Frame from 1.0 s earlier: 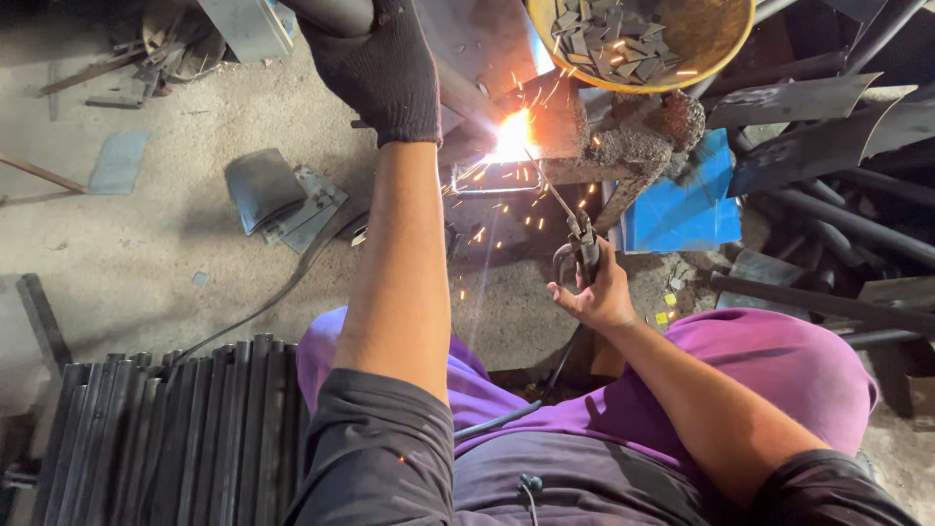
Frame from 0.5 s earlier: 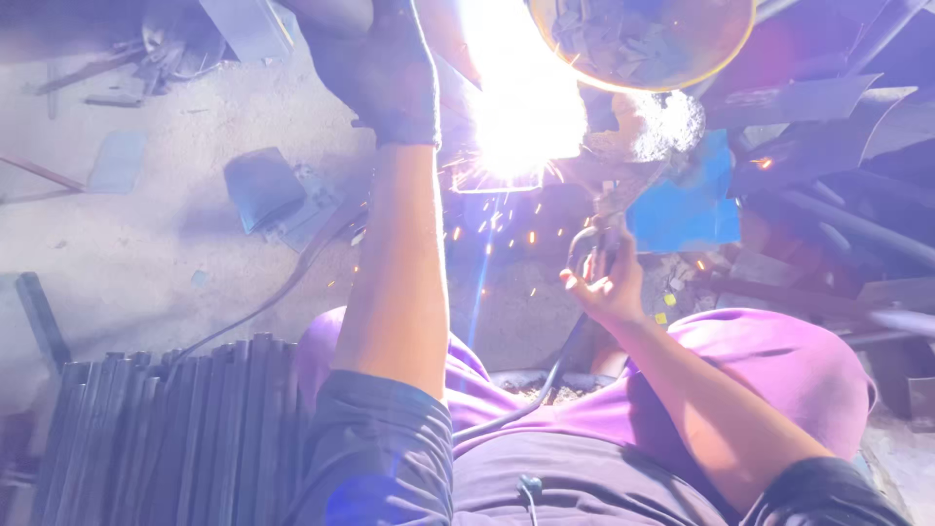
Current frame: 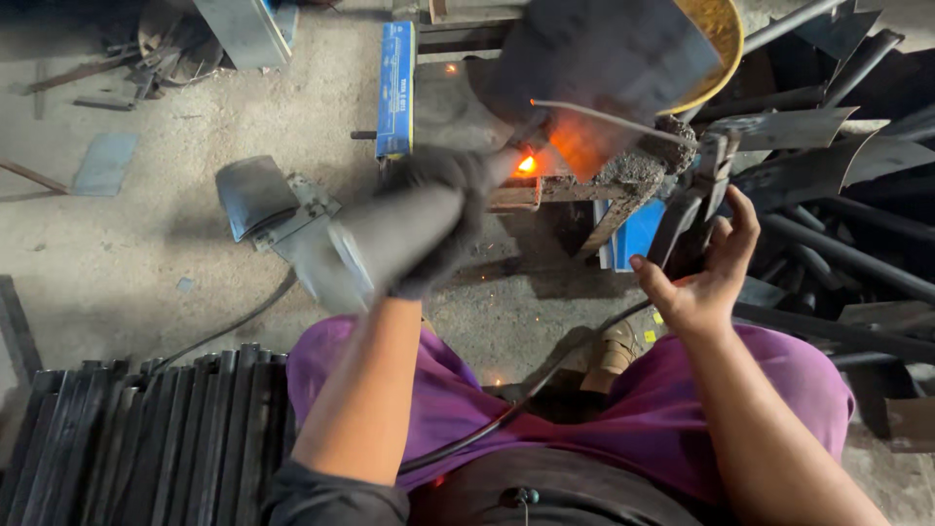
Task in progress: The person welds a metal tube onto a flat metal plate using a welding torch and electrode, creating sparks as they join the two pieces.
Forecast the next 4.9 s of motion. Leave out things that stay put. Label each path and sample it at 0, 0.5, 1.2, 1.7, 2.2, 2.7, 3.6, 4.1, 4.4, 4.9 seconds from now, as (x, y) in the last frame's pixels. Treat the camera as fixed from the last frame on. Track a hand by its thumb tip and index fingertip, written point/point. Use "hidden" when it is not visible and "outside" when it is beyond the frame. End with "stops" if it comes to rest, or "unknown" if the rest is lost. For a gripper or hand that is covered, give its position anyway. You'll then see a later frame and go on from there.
metal tube with attached steel plate: (475, 178) (538, 255) (537, 255) (536, 251) (535, 249) (534, 248) (537, 243) (540, 235) stops
welding electrode holder with rod: (698, 202) (650, 212) (615, 223) (617, 217) (618, 211) (624, 207) (629, 203) stops
left hand: (474, 186)/(465, 200) (563, 395)/(570, 390) (563, 394)/(575, 392) (556, 389)/(573, 379) (549, 381)/(574, 368) (550, 367)/(575, 353) (553, 360)/(570, 338) (547, 347)/(561, 322) (551, 336)/(559, 320) (546, 337)/(545, 320)
right hand: (635, 259)/(723, 196) (614, 268)/(670, 194) (595, 265)/(634, 199) (595, 261)/(636, 200) (593, 255)/(638, 194) (595, 252)/(645, 190) (598, 246)/(652, 190) stops

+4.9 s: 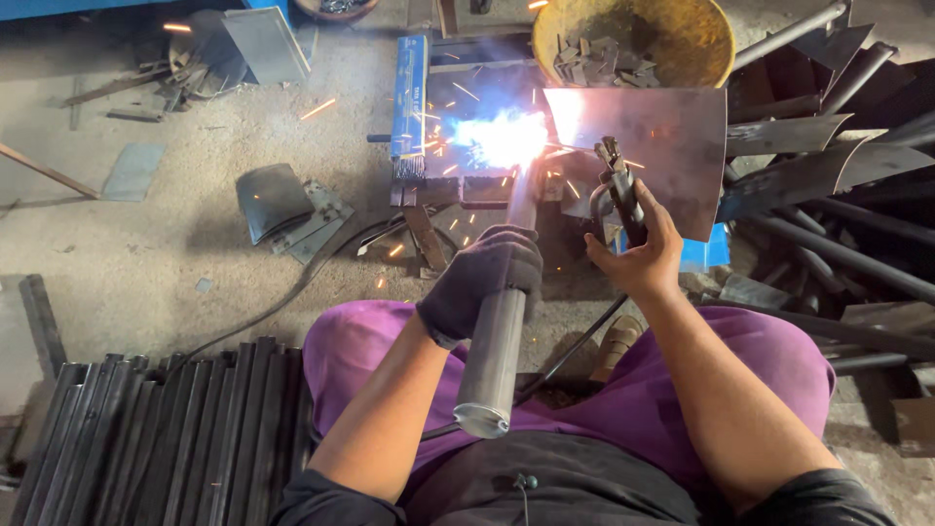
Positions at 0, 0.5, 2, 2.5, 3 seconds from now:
metal tube with attached steel plate: (522, 212) (515, 206) (493, 201) (496, 202) (502, 187)
welding electrode holder with rod: (621, 194) (620, 192) (613, 203) (611, 196) (880, 235)
left hand: (533, 311)/(531, 294) (516, 281)/(524, 259) (501, 257)/(479, 250) (502, 255)/(480, 247) (483, 239)/(460, 232)
right hand: (590, 238)/(640, 182) (590, 237)/(643, 181) (579, 243)/(629, 193) (579, 241)/(627, 188) (879, 267)/(852, 240)

